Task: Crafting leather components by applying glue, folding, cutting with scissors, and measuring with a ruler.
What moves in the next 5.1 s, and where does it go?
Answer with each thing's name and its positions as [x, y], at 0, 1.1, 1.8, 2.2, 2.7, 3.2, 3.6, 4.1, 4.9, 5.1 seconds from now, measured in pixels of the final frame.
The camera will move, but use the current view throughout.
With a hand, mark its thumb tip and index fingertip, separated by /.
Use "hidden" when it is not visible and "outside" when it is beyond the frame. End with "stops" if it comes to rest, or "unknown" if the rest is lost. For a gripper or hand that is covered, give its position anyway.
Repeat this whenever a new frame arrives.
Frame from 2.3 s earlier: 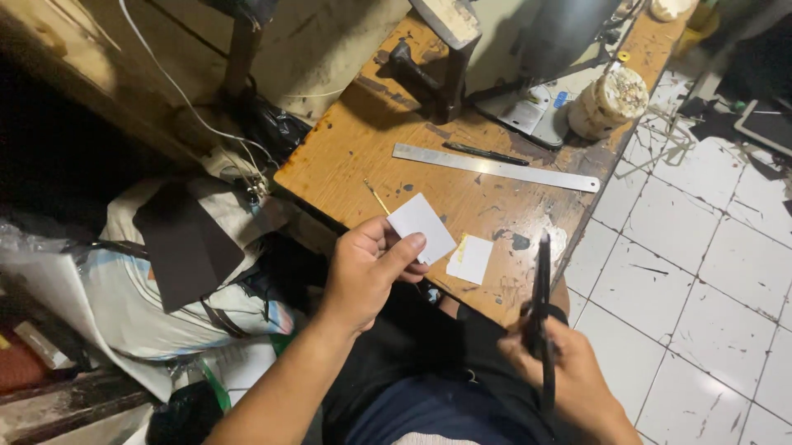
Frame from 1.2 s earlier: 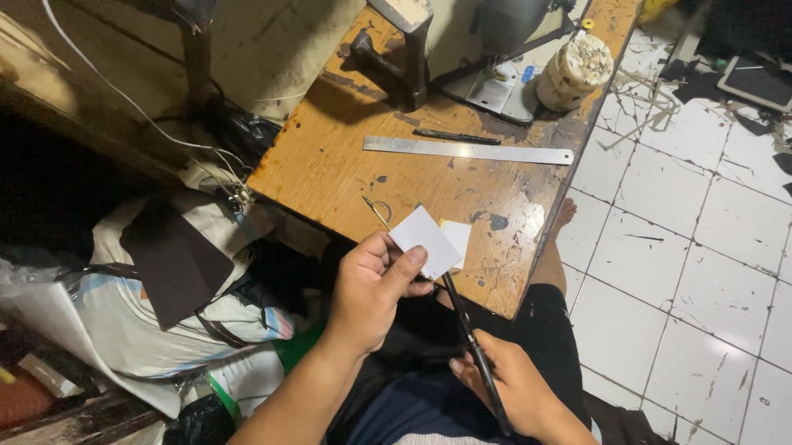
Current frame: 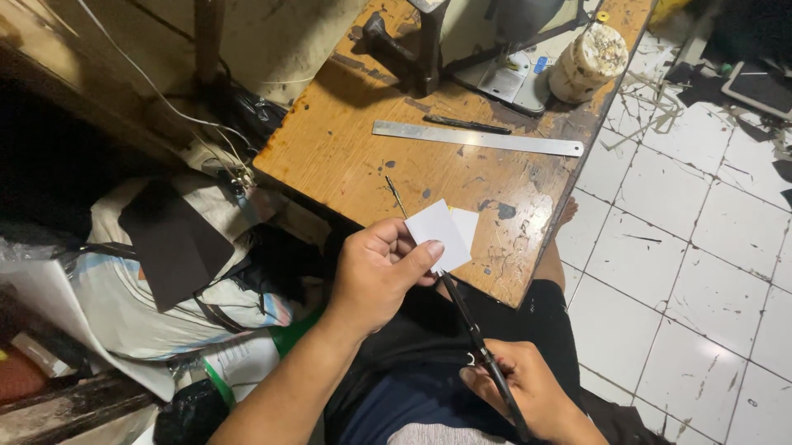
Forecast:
small white card with attached pen refill: [438, 236] [433, 238] [422, 233] [428, 236] [431, 236] [457, 258] [477, 326] [464, 309] [471, 310] [471, 308]
large black-handled scissors: [474, 334] [471, 335] [469, 324] [473, 321] [474, 323] [558, 270] [534, 210] [560, 207] [569, 207] [568, 207]
left hand: [438, 248]/[437, 239] [433, 248]/[431, 244] [427, 242]/[415, 230] [432, 245]/[424, 232] [435, 246]/[429, 234] [455, 264]/[449, 260] [482, 317]/[482, 320] [476, 313]/[474, 310] [483, 315]/[486, 307] [482, 310]/[485, 302]
right hand: [464, 369]/[500, 379] [456, 362]/[485, 377] [448, 352]/[480, 363] [451, 350]/[485, 361] [451, 355]/[483, 364] [502, 292]/[493, 284] [492, 259]/[479, 248] [498, 245]/[493, 247] [503, 238]/[508, 240] [506, 235]/[541, 220]

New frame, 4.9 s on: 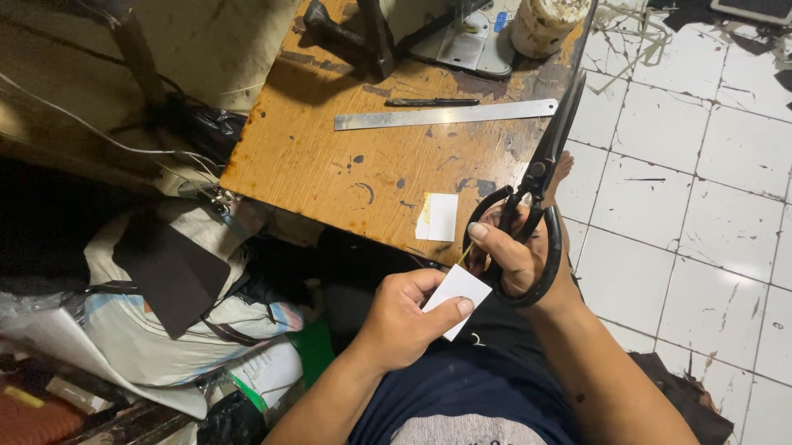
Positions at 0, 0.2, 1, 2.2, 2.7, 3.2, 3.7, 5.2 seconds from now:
small white card with attached pen refill: [457, 300] [456, 298] [386, 232] [388, 232] [328, 210] [375, 231] [384, 201] [457, 234]
large black-handled scissors: [536, 180] [536, 180] [458, 300] [456, 303] [461, 296] [457, 185] stops
left hand: [469, 305]/[472, 294] [467, 299]/[470, 289] [388, 223]/[385, 223] [390, 225]/[383, 223] [327, 201]/[327, 190] [376, 247]/[379, 241] [343, 211]/[352, 216] [446, 222]/[446, 218]
right hand: [472, 225]/[479, 225] [476, 220]/[512, 197] [437, 336]/[459, 342] [431, 326]/[442, 338] [438, 318]/[470, 315] [443, 217]/[449, 198] [398, 172]/[394, 179] [506, 207]/[505, 213]

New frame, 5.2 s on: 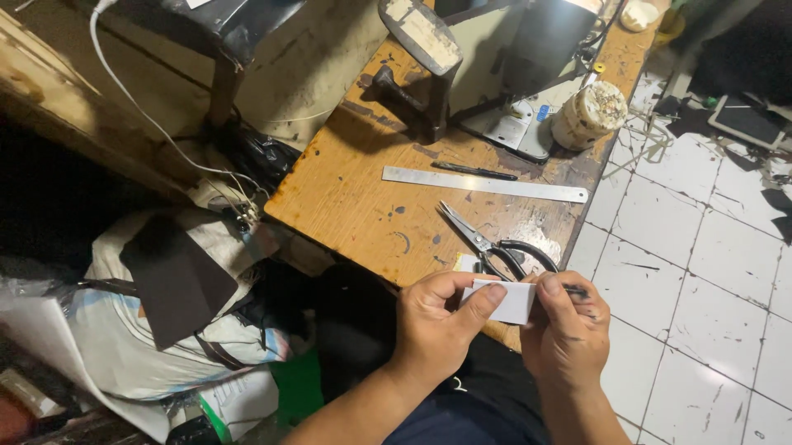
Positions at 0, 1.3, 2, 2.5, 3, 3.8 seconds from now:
small white card with attached pen refill: [500, 300] [460, 310] [480, 310] [548, 264] [571, 266] [574, 275]
beige rectangular panel with dark brown edging: [485, 56] [485, 56] [485, 56] [485, 56] [493, 10] [426, 129]
left hand: [498, 289]/[495, 285] [479, 302]/[478, 293] [485, 301]/[481, 296] [482, 46]/[473, 19] outside [340, 189]/[338, 182]
right hand: [547, 282]/[544, 287] [500, 324]/[500, 318] [504, 328]/[507, 314] [555, 266]/[571, 263] [574, 265]/[583, 254] [561, 285]/[579, 286]

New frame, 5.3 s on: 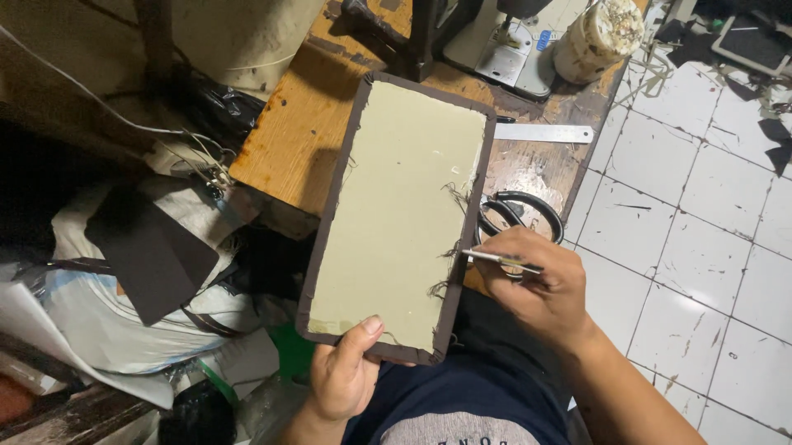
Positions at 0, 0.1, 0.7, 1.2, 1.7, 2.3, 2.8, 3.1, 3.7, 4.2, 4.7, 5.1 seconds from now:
small white card with attached pen refill: [500, 260] [496, 281] [505, 276] [497, 322] [493, 337] [517, 256] [550, 225] [564, 197] [506, 324] [504, 326] [504, 336] [508, 341]
beige rectangular panel with dark brown edging: [398, 216] [399, 217] [404, 206] [402, 198] [402, 201] [411, 218] [411, 234] [412, 237] [412, 186] [393, 173] [383, 174] [384, 182]
left hand: [375, 322]/[379, 290] [375, 324]/[363, 275] [374, 324]/[356, 272] [378, 315]/[361, 265] [378, 314]/[362, 264] [378, 330]/[360, 275] [371, 336]/[349, 285] [369, 339]/[345, 283] [385, 304]/[367, 253] [389, 296]/[375, 250] [387, 298]/[364, 253] [396, 297]/[371, 254]
right hand: [485, 265]/[479, 256] [487, 279]/[477, 271] [491, 282]/[487, 272] [480, 326]/[473, 306] [481, 336]/[469, 317] [511, 265]/[506, 250] [526, 227]/[528, 224] [542, 203]/[541, 200] [489, 324]/[482, 307] [481, 329]/[478, 316] [481, 332]/[482, 319] [485, 333]/[488, 322]

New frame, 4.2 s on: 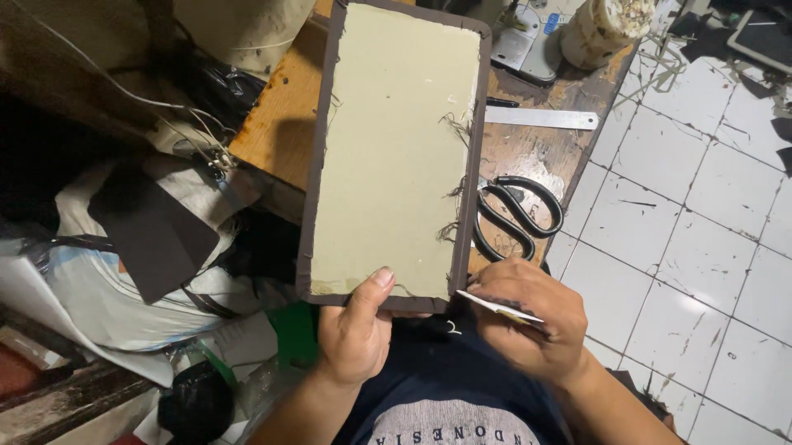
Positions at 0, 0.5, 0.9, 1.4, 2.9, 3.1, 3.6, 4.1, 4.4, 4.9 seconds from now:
small white card with attached pen refill: [499, 308] [498, 318] [502, 323] [509, 316] [546, 254] [551, 254] [534, 248] [525, 262] [519, 280] [518, 285]
beige rectangular panel with dark brown edging: [394, 153] [383, 154] [384, 162] [380, 170] [368, 217] [343, 208] [332, 203] [330, 197] [331, 194] [332, 184]
left hand: [385, 276]/[373, 231] [384, 278]/[362, 234] [392, 278]/[370, 235] [400, 277]/[375, 240] [384, 288]/[399, 278] [394, 294]/[386, 258] [400, 302]/[385, 253] [407, 298]/[393, 252] [409, 296]/[393, 247] [418, 287]/[400, 240]
right hand: [476, 310]/[474, 297] [476, 313]/[478, 300] [480, 315]/[483, 304] [481, 304]/[489, 296] [518, 249]/[517, 251] [523, 246]/[523, 248] [507, 242]/[515, 240] [502, 261]/[508, 251] [500, 273]/[501, 260] [494, 281]/[498, 268]

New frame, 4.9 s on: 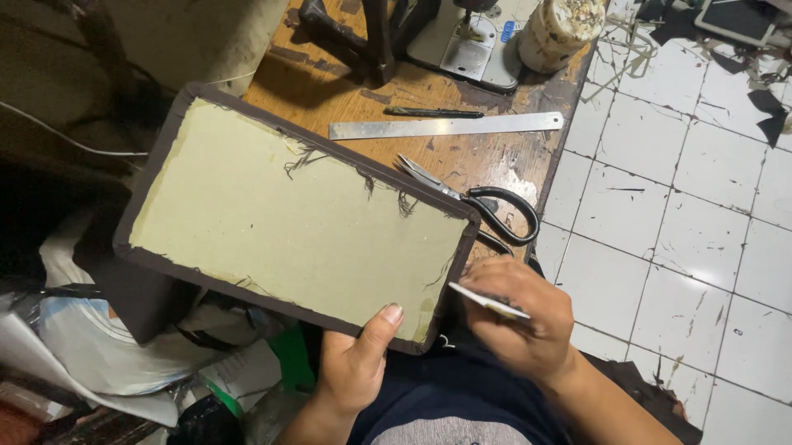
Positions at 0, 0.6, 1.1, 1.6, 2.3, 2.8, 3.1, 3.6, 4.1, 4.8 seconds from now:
small white card with attached pen refill: [489, 303] [484, 315] [490, 307] [474, 326] [486, 320] [508, 272] [505, 285] [503, 289] [500, 284] [495, 289]
beige rectangular panel with dark brown edging: [297, 218] [296, 211] [294, 209] [283, 206] [274, 222] [277, 273] [278, 274] [280, 278] [279, 287] [278, 300]
left hand: [394, 312]/[373, 265] [399, 301]/[377, 256] [400, 294]/[382, 254] [400, 287]/[379, 247] [397, 281]/[375, 246] [378, 312]/[404, 309] [373, 305]/[363, 294] [380, 305]/[356, 272] [386, 305]/[379, 342] [389, 308]/[392, 304]
right hand: [466, 301]/[468, 288] [463, 314]/[464, 296] [462, 312]/[467, 298] [451, 323]/[451, 310] [454, 320]/[455, 309] [479, 277]/[481, 276] [476, 280]/[481, 275] [475, 278]/[485, 276] [472, 278]/[481, 273] [466, 281]/[477, 279]

